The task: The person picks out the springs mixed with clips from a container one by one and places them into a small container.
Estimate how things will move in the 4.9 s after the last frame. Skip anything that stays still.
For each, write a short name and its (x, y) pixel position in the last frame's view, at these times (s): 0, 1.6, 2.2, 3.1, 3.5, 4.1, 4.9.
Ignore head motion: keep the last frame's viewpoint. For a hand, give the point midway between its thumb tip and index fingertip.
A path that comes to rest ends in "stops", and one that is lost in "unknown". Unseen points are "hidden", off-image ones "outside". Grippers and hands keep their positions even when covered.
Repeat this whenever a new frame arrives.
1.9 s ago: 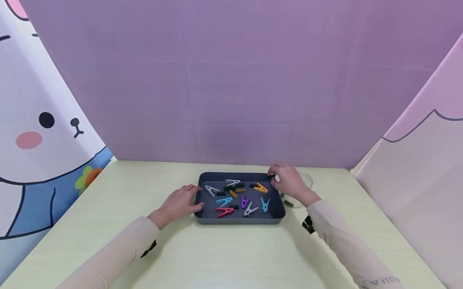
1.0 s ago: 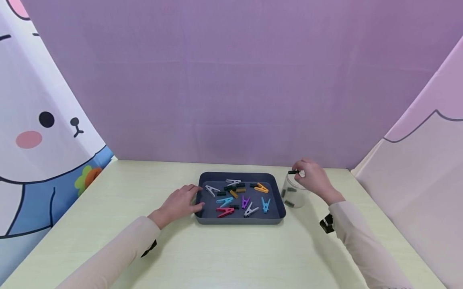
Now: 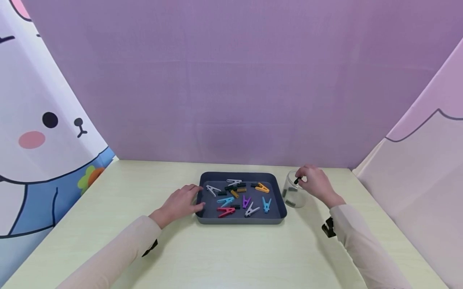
black spring: (297, 180) (297, 203) stops
right hand: (297, 180) (289, 175) (272, 184) (248, 201) (240, 205) (235, 208) (235, 207)

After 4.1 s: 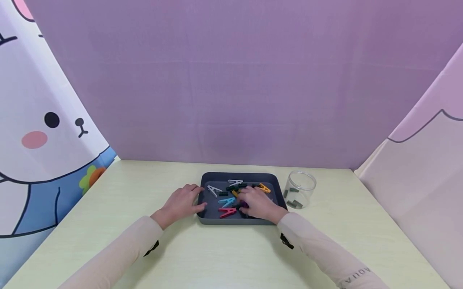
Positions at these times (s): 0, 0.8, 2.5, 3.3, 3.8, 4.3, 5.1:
black spring: (237, 206) (237, 206) (265, 189) (286, 174) (297, 173) (299, 180) (294, 192)
right hand: (237, 208) (237, 207) (265, 190) (287, 175) (298, 173) (299, 180) (299, 180)

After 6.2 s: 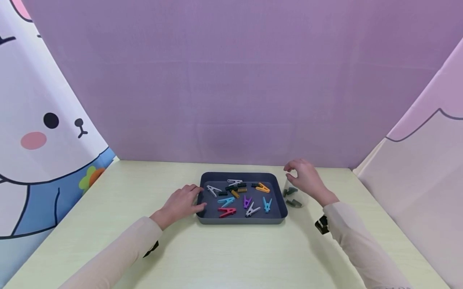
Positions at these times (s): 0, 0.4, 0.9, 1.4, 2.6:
right hand: (285, 173) (273, 179) (264, 184) (258, 184) (255, 185)

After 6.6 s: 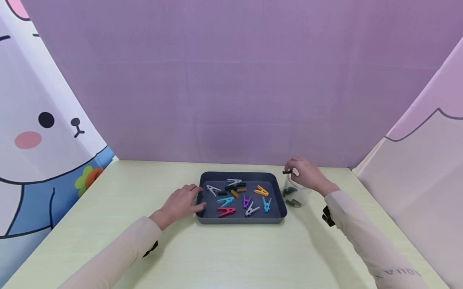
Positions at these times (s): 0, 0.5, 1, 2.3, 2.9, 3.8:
black spring: (287, 172) (295, 171) (298, 179) hidden hidden hidden
right hand: (288, 173) (296, 173) (297, 178) (296, 177) (285, 175) (262, 188)

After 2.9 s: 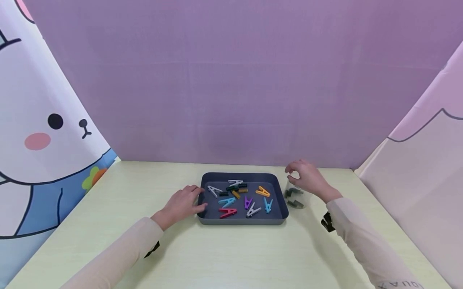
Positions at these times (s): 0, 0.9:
right hand: (286, 176) (262, 188)

